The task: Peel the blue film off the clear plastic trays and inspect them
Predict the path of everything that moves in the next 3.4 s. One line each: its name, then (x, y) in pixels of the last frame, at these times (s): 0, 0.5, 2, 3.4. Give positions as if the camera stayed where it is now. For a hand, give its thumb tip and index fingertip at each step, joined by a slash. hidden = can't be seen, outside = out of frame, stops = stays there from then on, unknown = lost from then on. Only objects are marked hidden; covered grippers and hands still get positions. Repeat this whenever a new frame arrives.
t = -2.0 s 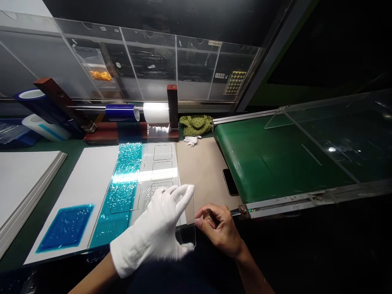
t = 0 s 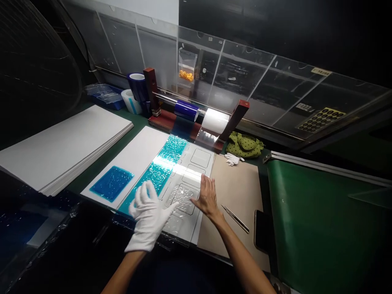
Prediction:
slim metal knife: (236, 219) hidden (227, 204) (166, 143)
left hand: (175, 201)/(149, 181) (152, 230)/(125, 221) (131, 217)/(129, 202) (154, 153)/(159, 151)
right hand: (191, 196)/(201, 174) (193, 184)/(199, 167) (227, 207)/(228, 209) (168, 147)/(167, 150)

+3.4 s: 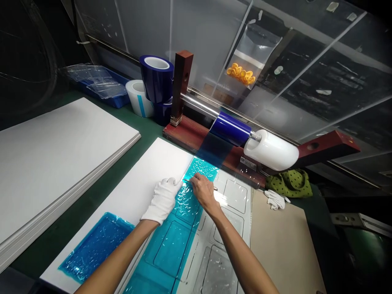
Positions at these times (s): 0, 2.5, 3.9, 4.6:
slim metal knife: (200, 184) (202, 231) outside outside
left hand: (174, 190)/(180, 183) (153, 225)/(162, 214) outside/(117, 269) unknown
right hand: (194, 181)/(191, 182) (193, 218)/(189, 219) (204, 264)/(198, 262) (159, 277)/(155, 277)

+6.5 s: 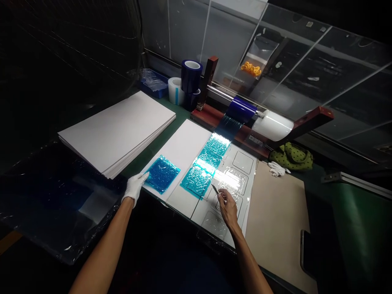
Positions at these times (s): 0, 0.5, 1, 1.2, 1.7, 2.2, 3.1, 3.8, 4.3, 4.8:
slim metal knife: (217, 193) (216, 196) (210, 200) (210, 200) (216, 198) (214, 198) (222, 182) (219, 180) (225, 185) (215, 194)
tray covered in blue film: (198, 180) (198, 180) (196, 181) (195, 181) (179, 183) (160, 173) (162, 173) (162, 173) (162, 173) hidden
tray covered in blue film: (211, 157) (211, 157) (211, 157) (211, 157) (211, 157) (211, 157) (211, 157) (202, 162) (195, 167) (159, 176)
right hand: (220, 194)/(218, 192) (220, 198)/(219, 198) (212, 201)/(211, 203) (211, 201)/(211, 203) (218, 200)/(218, 201) (217, 200)/(216, 201) (225, 186)/(222, 185) (220, 179)/(220, 180) (226, 187)/(227, 188) (216, 195)/(217, 196)

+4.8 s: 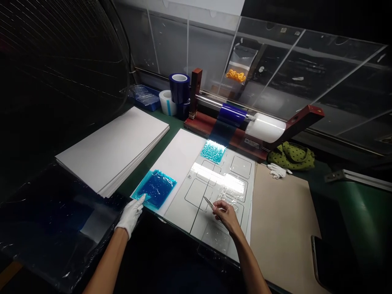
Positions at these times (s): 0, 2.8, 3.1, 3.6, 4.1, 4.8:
slim metal knife: (211, 205) (214, 219) (203, 252) (202, 277) (229, 257) (221, 226)
blue film end piece: hidden (192, 199) (183, 226) (180, 223) (180, 220) (181, 217)
left hand: (147, 197)/(146, 197) (181, 211)/(176, 210) (169, 242)/(168, 240) (169, 234)/(168, 228) (164, 232)/(165, 231) (199, 246)/(208, 227)
right hand: (212, 206)/(214, 207) (202, 215)/(202, 219) (191, 251)/(192, 256) (188, 278)/(189, 274) (234, 264)/(228, 256) (221, 222)/(219, 227)

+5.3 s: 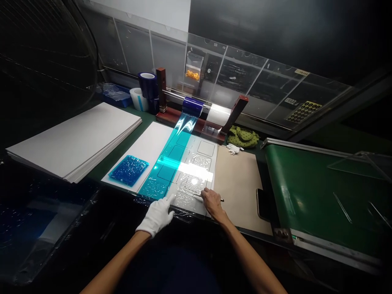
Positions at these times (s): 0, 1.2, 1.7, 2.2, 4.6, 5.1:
clear plastic tray: (186, 201) (163, 164) hidden hidden (164, 168) (164, 168)
clear plastic tray: (194, 181) (194, 181) (194, 181) (194, 181) (191, 176) (176, 148)
left hand: (171, 212)/(174, 196) (165, 154)/(161, 154) unknown
right hand: (204, 194)/(203, 199) (211, 206)/(209, 206) (206, 201)/(204, 201) (209, 192)/(208, 193) (208, 196)/(209, 201) (203, 197)/(204, 201)

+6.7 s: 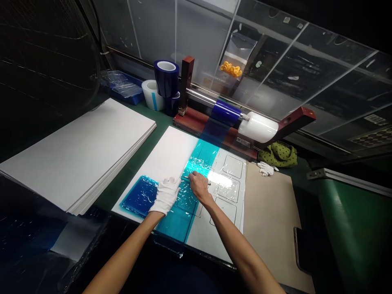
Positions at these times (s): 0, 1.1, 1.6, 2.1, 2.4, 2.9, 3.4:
slim metal knife: (195, 180) (217, 193) (216, 207) (187, 211) (192, 213) (213, 227) (228, 238)
blue film end piece: (175, 225) (175, 225) (175, 225) (175, 225) (175, 225) (175, 225) (172, 233)
left hand: (180, 187)/(180, 180) (177, 194)/(171, 185) (154, 231)/(148, 232) (159, 238)/(160, 242) (158, 238)/(159, 241) (159, 240)/(159, 236) (155, 243)/(154, 236)
right hand: (192, 176)/(191, 180) (215, 189)/(213, 192) (210, 202)/(208, 204) (181, 208)/(179, 210) (186, 211)/(184, 214) (209, 223)/(206, 225) (223, 232)/(220, 233)

